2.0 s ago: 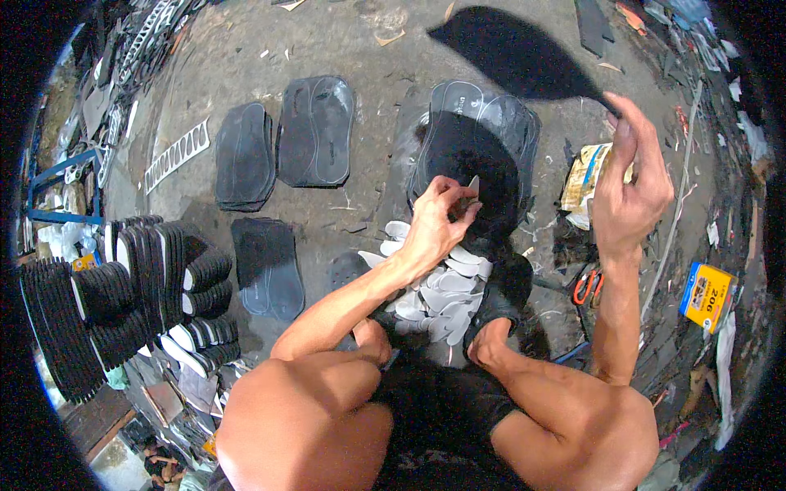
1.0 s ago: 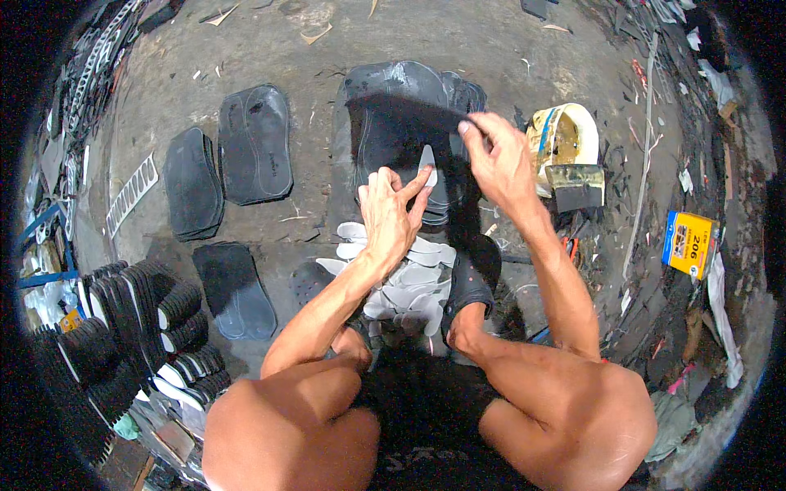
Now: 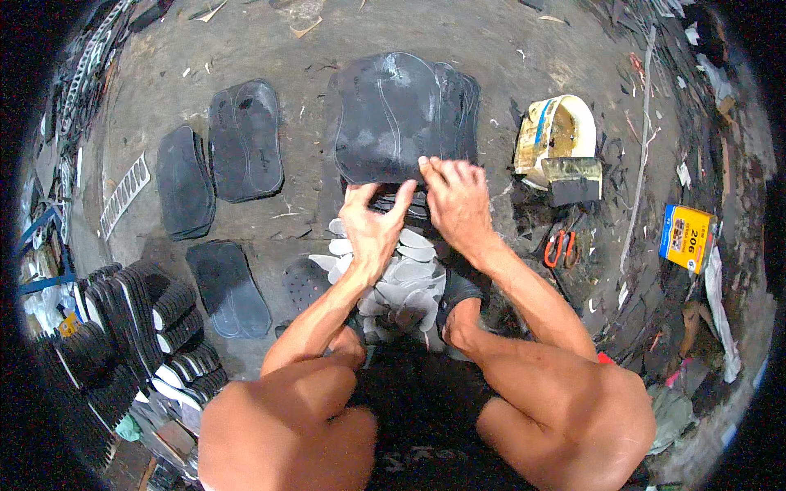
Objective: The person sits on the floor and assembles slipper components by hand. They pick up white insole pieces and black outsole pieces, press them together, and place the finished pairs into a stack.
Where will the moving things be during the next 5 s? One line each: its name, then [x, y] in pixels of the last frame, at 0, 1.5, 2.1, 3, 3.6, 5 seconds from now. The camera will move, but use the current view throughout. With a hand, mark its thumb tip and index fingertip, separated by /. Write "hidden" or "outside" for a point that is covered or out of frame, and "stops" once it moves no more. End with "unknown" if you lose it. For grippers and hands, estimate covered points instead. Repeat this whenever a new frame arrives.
black rubber sheet with sole outlines: [387, 119] [385, 123] [388, 111] [383, 121] [252, 84] [244, 141]
black rubber sheet with sole outlines: hidden hidden hidden hidden [410, 127] [407, 39]
left hand: [406, 183]/[394, 181] [396, 208]/[395, 195] [413, 187]/[400, 170] [372, 173]/[365, 177] [241, 148]/[226, 141] [398, 234]/[405, 222]
right hand: [429, 188]/[424, 164] [424, 185]/[415, 158] [426, 162]/[424, 155] [417, 193]/[416, 168] [445, 174]/[442, 163] [477, 131]/[450, 93]

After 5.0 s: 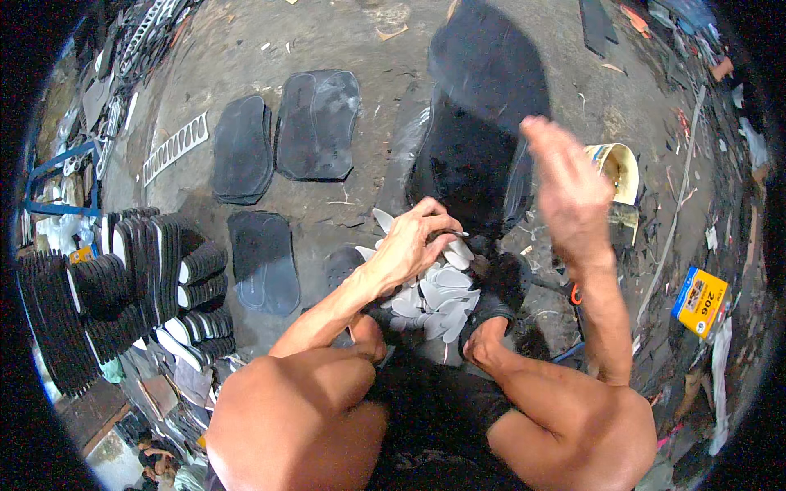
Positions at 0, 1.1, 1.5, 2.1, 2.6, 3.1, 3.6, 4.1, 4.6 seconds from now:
black rubber sheet with sole outlines: [489, 68] [461, 101] [467, 97] [458, 103] [457, 114] [453, 120] [452, 132] [460, 124] [489, 99]
small white teardrop insert: [452, 234] [446, 179] [442, 165] [448, 180] [464, 176] hidden hidden hidden hidden
small white teardrop insert: hidden hidden hidden hidden hidden hidden hidden [452, 251] [463, 208]
left hand: [444, 243]/[451, 233] [436, 199]/[438, 169] [440, 181]/[451, 160] [447, 207]/[449, 185] [455, 199]/[459, 181] [463, 191]/[457, 181] [432, 182]/[412, 167] [448, 258]/[445, 239] [463, 220]/[458, 205]
right hand: [536, 160]/[520, 123] [511, 172]/[507, 143] [507, 144]/[508, 139] [500, 158]/[499, 149] [488, 167]/[488, 161] [481, 177]/[481, 172] [464, 205]/[471, 181] [489, 179]/[489, 146] [537, 150]/[535, 123]

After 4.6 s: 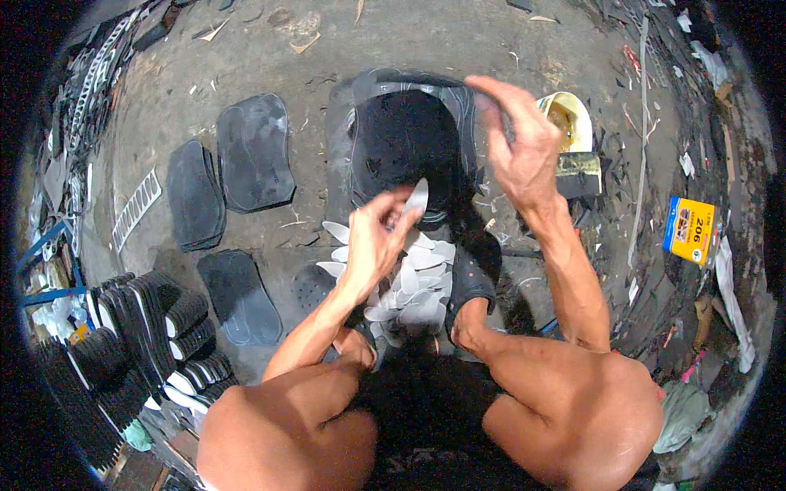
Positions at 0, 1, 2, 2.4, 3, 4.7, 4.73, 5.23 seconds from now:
black rubber sheet with sole outlines: [411, 81] [395, 96] [393, 117] [381, 125] [249, 290] [207, 274] [215, 286] [196, 194]
small white teardrop insert: [416, 198] [418, 163] hidden hidden hidden hidden hidden hidden
left hand: [418, 210]/[410, 195] [422, 191]/[418, 168] [422, 185]/[409, 174] [342, 186]/[319, 166] [248, 335]/[227, 344] [219, 317]/[206, 326] [223, 331]/[212, 341] [251, 229]/[228, 225]
right hand: [474, 122]/[464, 94] [448, 139]/[447, 133] [432, 170]/[428, 158] [452, 166]/[448, 151] [453, 176]/[447, 166] [464, 186]/[459, 176] [465, 186]/[460, 176] [447, 184]/[440, 175]

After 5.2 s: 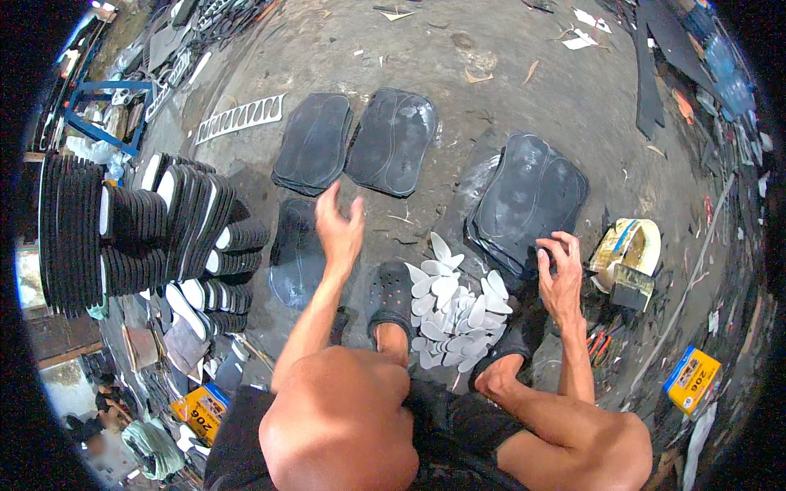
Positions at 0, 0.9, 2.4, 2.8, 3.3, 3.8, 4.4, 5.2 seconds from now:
black rubber sheet with sole outlines: [392, 141] [393, 140] [305, 254] [317, 250] stops
black rubber sheet with sole outlines: [531, 200] [531, 200] [531, 200] [531, 200] [531, 200] [536, 192] [538, 183] [606, 106]
left hand: [357, 201]/[336, 185] [385, 160]/[358, 148] [280, 272]/[264, 254] [345, 234]/[338, 228] [429, 254]/[448, 225] [402, 228]/[407, 221] [505, 241]/[508, 227] [509, 214]/[523, 199]
right hand: [544, 252]/[542, 243] [544, 261]/[542, 251] [532, 263]/[530, 253] [519, 264]/[535, 227] [520, 263]/[530, 225] [553, 222]/[552, 213] [529, 242]/[533, 231] [645, 184]/[655, 155]

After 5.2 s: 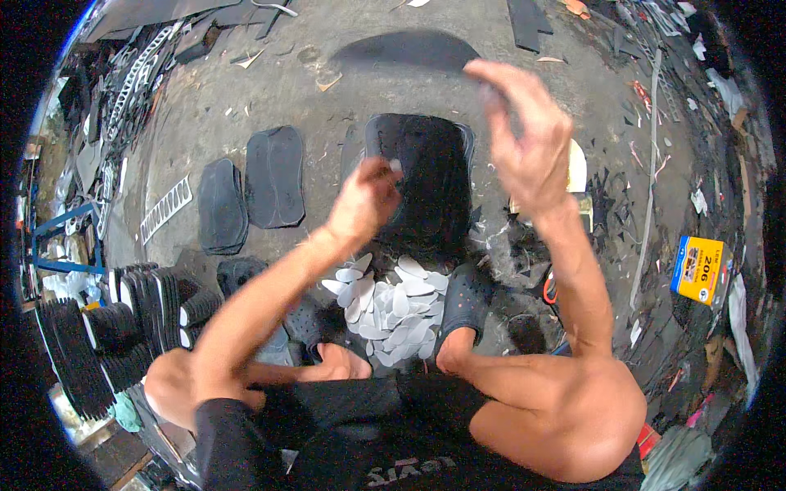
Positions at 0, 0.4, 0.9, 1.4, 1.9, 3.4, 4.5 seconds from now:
black rubber sheet with sole outlines: [405, 52] [404, 166] [403, 144] [404, 145] [405, 172] [405, 159] [397, 149]
small white teardrop insert: [394, 169] [410, 183] [427, 198] [429, 198] hidden hidden hidden
left hand: [392, 199]/[399, 178] [423, 237]/[422, 226] [430, 224]/[426, 206] [429, 220]/[426, 206] [393, 215]/[389, 224] [426, 227]/[416, 217] [426, 215]/[418, 205]
right hand: [487, 104]/[477, 68] [439, 223]/[432, 199] [446, 187]/[445, 179] [445, 189]/[443, 183] [431, 240]/[433, 207] [436, 216]/[428, 193] [435, 193]/[433, 187]

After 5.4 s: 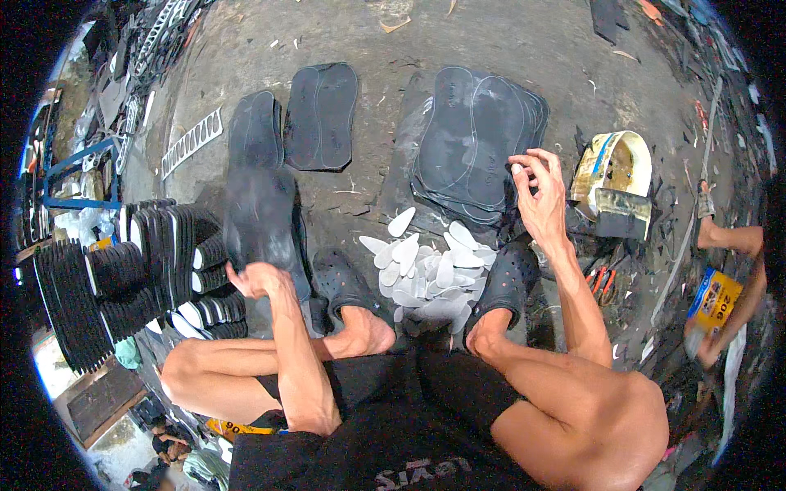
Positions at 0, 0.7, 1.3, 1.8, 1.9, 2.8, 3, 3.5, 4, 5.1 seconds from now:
black rubber sheet with sole outlines: [262, 221] [274, 250] stops
black rubber sheet with sole outlines: [476, 137] [476, 137] [588, 21] [470, 121] [473, 117] [477, 106] [472, 115] [466, 122] [564, 95] [472, 131]
small white teardrop insert: hidden hidden [460, 159] [468, 161] [469, 162] [482, 167] [483, 158] [485, 133] [488, 101] hidden
left hand: [244, 273]/[228, 265] [400, 235]/[393, 213] [459, 172]/[456, 156] [473, 194]/[463, 194] [474, 188]/[464, 193] [474, 189]/[476, 169] [473, 189]/[471, 172] [462, 188]/[451, 172] [479, 222]/[471, 182] [443, 246]/[442, 235]
right hand: [517, 169]/[515, 161] [486, 203]/[478, 161] [598, 42]/[587, 19] [489, 192]/[488, 168] [498, 181]/[495, 161] [506, 162]/[506, 155] [496, 173]/[495, 165] [490, 189]/[483, 169] [568, 111]/[567, 135] [495, 194]/[483, 161]

